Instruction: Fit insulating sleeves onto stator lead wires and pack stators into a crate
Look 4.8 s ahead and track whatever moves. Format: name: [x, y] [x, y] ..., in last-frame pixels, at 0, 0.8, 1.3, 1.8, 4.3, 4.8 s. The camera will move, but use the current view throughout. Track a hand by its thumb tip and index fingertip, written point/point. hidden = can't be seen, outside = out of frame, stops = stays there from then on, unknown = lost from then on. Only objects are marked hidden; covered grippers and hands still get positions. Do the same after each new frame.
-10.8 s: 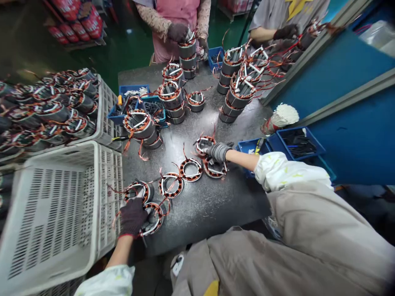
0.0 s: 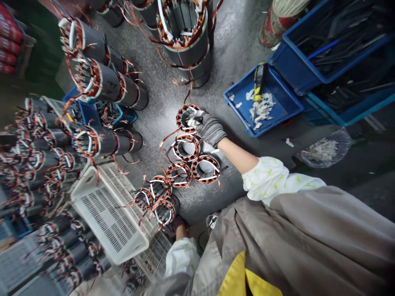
green and black marker: hidden [197, 186] [183, 266] [137, 257] [151, 169] [151, 169]
copper-wound stator: [165, 210] [165, 210] [165, 210] [170, 214] [156, 218] hidden
copper-wound stator: [144, 199] [144, 199] [144, 199] [144, 199] [129, 234] [122, 243]
copper-wound stator: [189, 118] [195, 124] stops
right hand: [187, 123]/[187, 116] [192, 182]/[199, 180] outside/[176, 277] [151, 259]/[152, 241] [132, 232]/[140, 225] unknown

